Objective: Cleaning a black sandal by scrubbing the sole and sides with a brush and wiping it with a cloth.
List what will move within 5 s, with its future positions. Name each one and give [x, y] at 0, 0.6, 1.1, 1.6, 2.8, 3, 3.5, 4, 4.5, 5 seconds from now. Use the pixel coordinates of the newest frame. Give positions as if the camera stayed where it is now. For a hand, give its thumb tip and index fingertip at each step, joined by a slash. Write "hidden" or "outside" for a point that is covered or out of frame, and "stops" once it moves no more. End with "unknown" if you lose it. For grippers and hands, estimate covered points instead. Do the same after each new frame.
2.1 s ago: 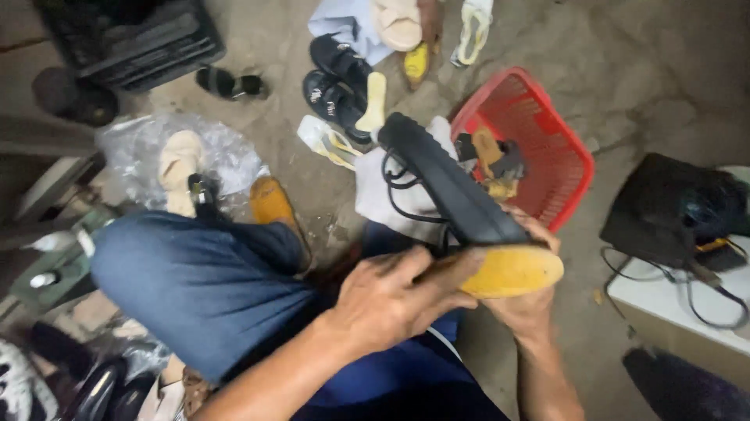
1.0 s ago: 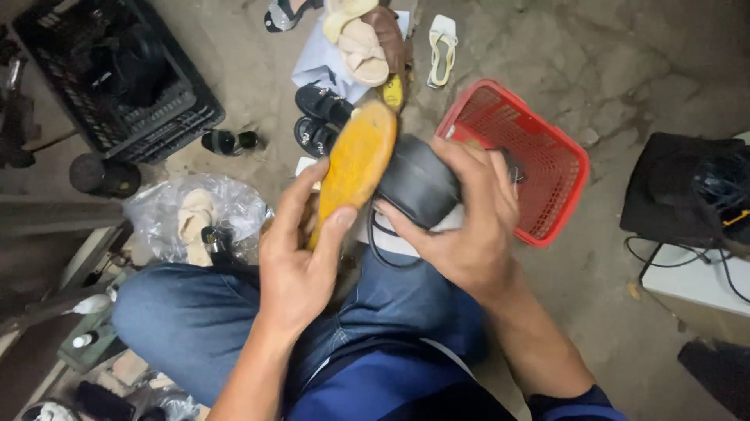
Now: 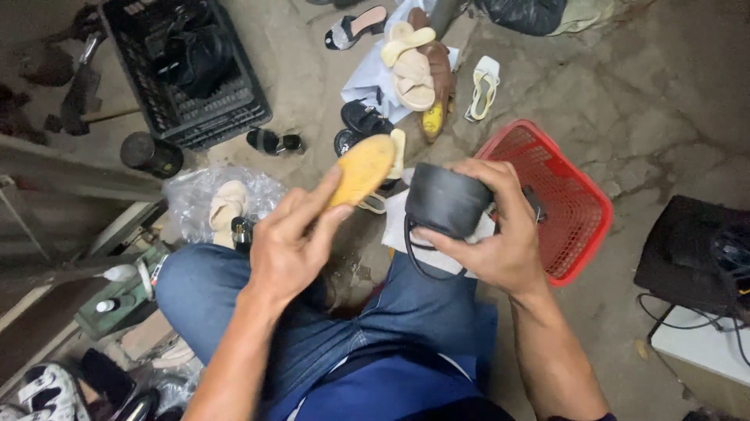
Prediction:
yellow wooden shoe brush: [360, 173] [508, 239] [427, 193] [444, 230] [364, 189] [399, 220] [378, 180] [393, 217] [382, 197] [396, 186]
black strappy platform sandal: [445, 205] [500, 216] [498, 252] [476, 247] [440, 205] [399, 189] [412, 202] [425, 210] [417, 210] [448, 191]
left hand: [344, 211]/[334, 171] [486, 271]/[486, 230] [415, 221]/[417, 195] [443, 251]/[439, 223] [366, 219]/[356, 194] [401, 245]/[388, 211] [377, 202]/[368, 177] [395, 239]/[387, 213] [382, 220]/[373, 192] [391, 227]/[366, 182]
right hand: [416, 232]/[459, 172] [540, 288]/[580, 225] [512, 295]/[559, 258] [458, 271]/[472, 221] [438, 219]/[453, 186] [417, 212]/[417, 186] [407, 213]/[421, 186] [421, 225]/[422, 184] [414, 220]/[422, 191] [424, 202]/[460, 156]

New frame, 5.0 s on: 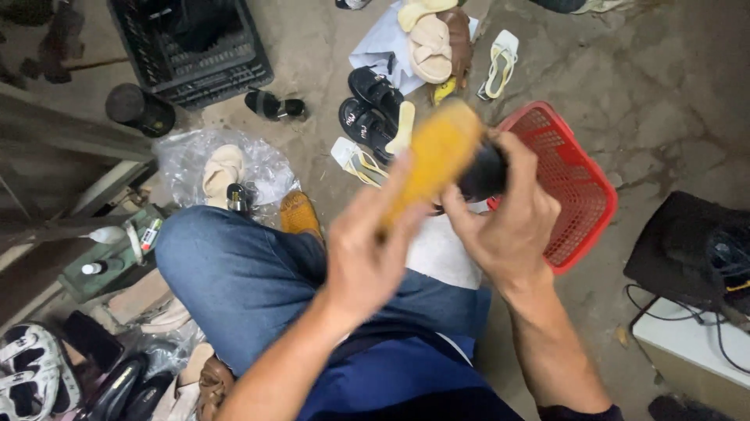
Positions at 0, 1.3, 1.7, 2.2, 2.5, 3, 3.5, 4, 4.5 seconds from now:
yellow wooden shoe brush: [431, 164] [437, 203] [461, 230] [512, 271] [500, 236] [506, 203] [553, 258] [485, 206] [494, 232]
black strappy platform sandal: [480, 173] [481, 231] [546, 277] [500, 229] [490, 198] [533, 235] [520, 217] [521, 233] [522, 240]
left hand: [420, 209]/[400, 157] [425, 247]/[411, 192] [442, 256]/[449, 213] [474, 296]/[495, 254] [478, 260]/[482, 242] [493, 222]/[493, 213] [527, 271]/[548, 246] [471, 222]/[474, 206] [470, 245]/[474, 237]
right hand: [451, 183]/[500, 136] [468, 247]/[493, 195] [552, 321]/[600, 271] [513, 296]/[545, 242] [497, 254]/[530, 203] [536, 268]/[565, 232] [537, 266]/[561, 233] [530, 272]/[555, 235] [523, 271]/[549, 235]

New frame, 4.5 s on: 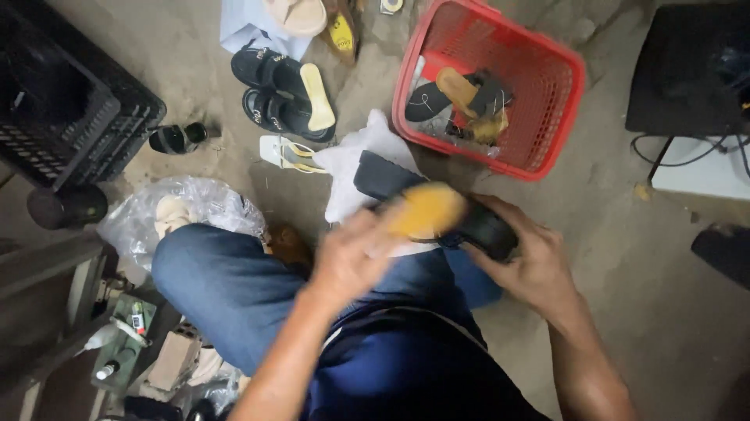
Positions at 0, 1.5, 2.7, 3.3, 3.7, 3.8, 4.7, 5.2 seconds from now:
yellow wooden shoe brush: [418, 214] [398, 205] [337, 201] [369, 151] [353, 230] [360, 219] [339, 228] [342, 198]
black strappy platform sandal: [451, 210] [441, 200] [472, 181] [471, 186] [472, 192] [463, 201] [453, 200] [434, 223]
left hand: [397, 241]/[400, 229] [389, 233]/[397, 211] [336, 221]/[330, 191] [367, 173]/[360, 137] [353, 255]/[337, 224] [355, 251]/[338, 217] [338, 253]/[326, 224] [337, 233]/[321, 189]
right hand: [465, 243]/[477, 196] [460, 231]/[471, 186] [530, 187]/[528, 154] [526, 189]/[524, 156] [528, 200]/[527, 166] [520, 210]/[521, 171] [503, 206]/[508, 175] [473, 265]/[506, 190]

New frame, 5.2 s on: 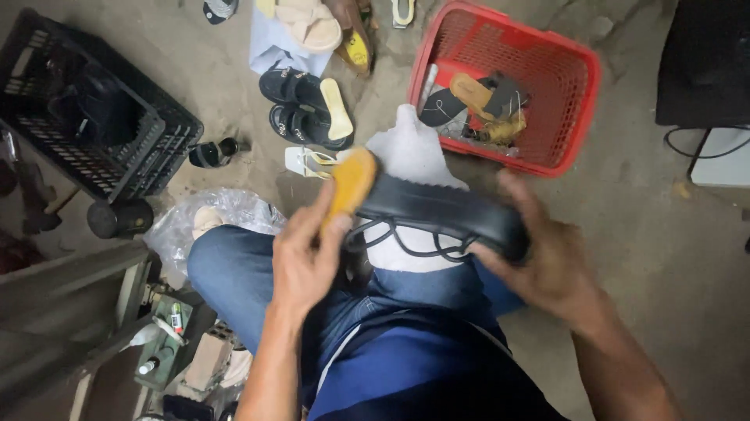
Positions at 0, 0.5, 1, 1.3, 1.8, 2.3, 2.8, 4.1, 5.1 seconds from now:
yellow wooden shoe brush: [347, 189] [388, 235] [342, 214] [341, 212] [355, 201] [364, 195] [347, 210] [343, 239] [368, 274]
black strappy platform sandal: [436, 213] [406, 206] [417, 213] [436, 211] [400, 202] [414, 197] [436, 185] [416, 195] [424, 253]
left hand: [342, 221]/[328, 183] [391, 270]/[386, 259] [347, 246]/[343, 225] [338, 237]/[340, 210] [354, 226]/[353, 204] [372, 215]/[365, 184] [347, 231]/[343, 205] [346, 262]/[338, 234] [381, 293]/[353, 251]
right hand: [477, 252]/[504, 176] [444, 247]/[453, 202] [454, 246]/[463, 205] [490, 242]/[498, 200] [382, 225]/[390, 143] [396, 222]/[388, 167] [424, 207]/[406, 159] [391, 226]/[392, 165] [408, 266]/[403, 226]

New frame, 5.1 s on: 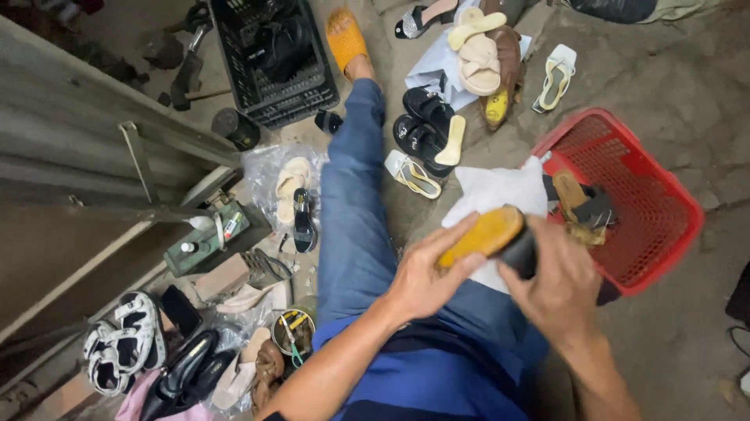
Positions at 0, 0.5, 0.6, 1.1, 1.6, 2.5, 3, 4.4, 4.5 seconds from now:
yellow wooden shoe brush: [479, 239] [470, 214] [467, 216] [500, 200] [493, 171] [473, 213] [505, 147] [534, 166] [555, 163]
black strappy platform sandal: [524, 255] [518, 229] [515, 229] [526, 246] [534, 217] [563, 228] [578, 161] [603, 195] [605, 195]
left hand: [481, 259]/[477, 214] [469, 228]/[470, 196] [468, 231]/[468, 195] [492, 224]/[499, 175] [488, 190]/[492, 148] [473, 230]/[478, 197] [498, 170]/[500, 126] [522, 188]/[529, 140] [547, 192]/[553, 137]
right hand: [497, 263]/[524, 221] [494, 245]/[523, 199] [498, 240]/[515, 199] [491, 255]/[501, 198] [502, 233]/[506, 179] [548, 213]/[538, 179] [547, 189]/[592, 127] [608, 227]/[643, 163] [605, 225]/[637, 162]

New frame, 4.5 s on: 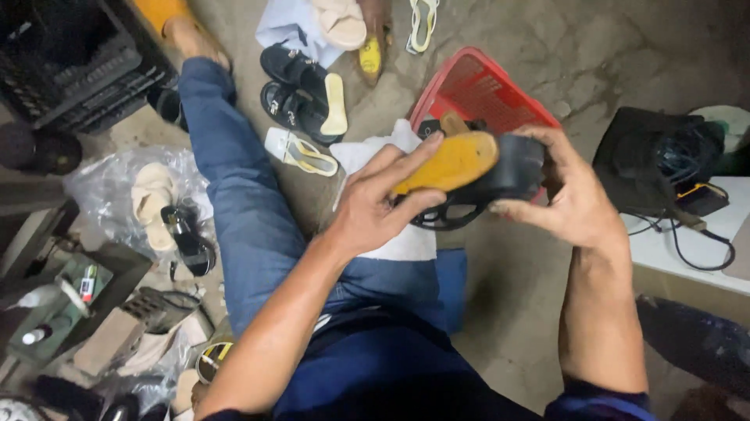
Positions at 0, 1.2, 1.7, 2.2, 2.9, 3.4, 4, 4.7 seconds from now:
yellow wooden shoe brush: [441, 166] [293, 180] [351, 154] [348, 187] [325, 195] [364, 165] [394, 188] [372, 185]
black strappy platform sandal: [492, 181] [408, 193] [428, 204] [430, 187] [422, 178] [421, 200] [416, 212] [418, 209]
left hand: [439, 198]/[432, 137] [299, 210]/[268, 159] [356, 163]/[341, 139] [353, 199]/[341, 171] [333, 210]/[318, 182] [368, 183]/[355, 147] [393, 210]/[383, 176] [370, 204]/[358, 169]
right hand: [498, 212]/[514, 141] [388, 218]/[401, 150] [376, 206]/[383, 168] [384, 196]/[388, 156] [392, 191]/[397, 152] [419, 131]/[407, 130] [437, 141]/[403, 144] [423, 126]/[396, 131]

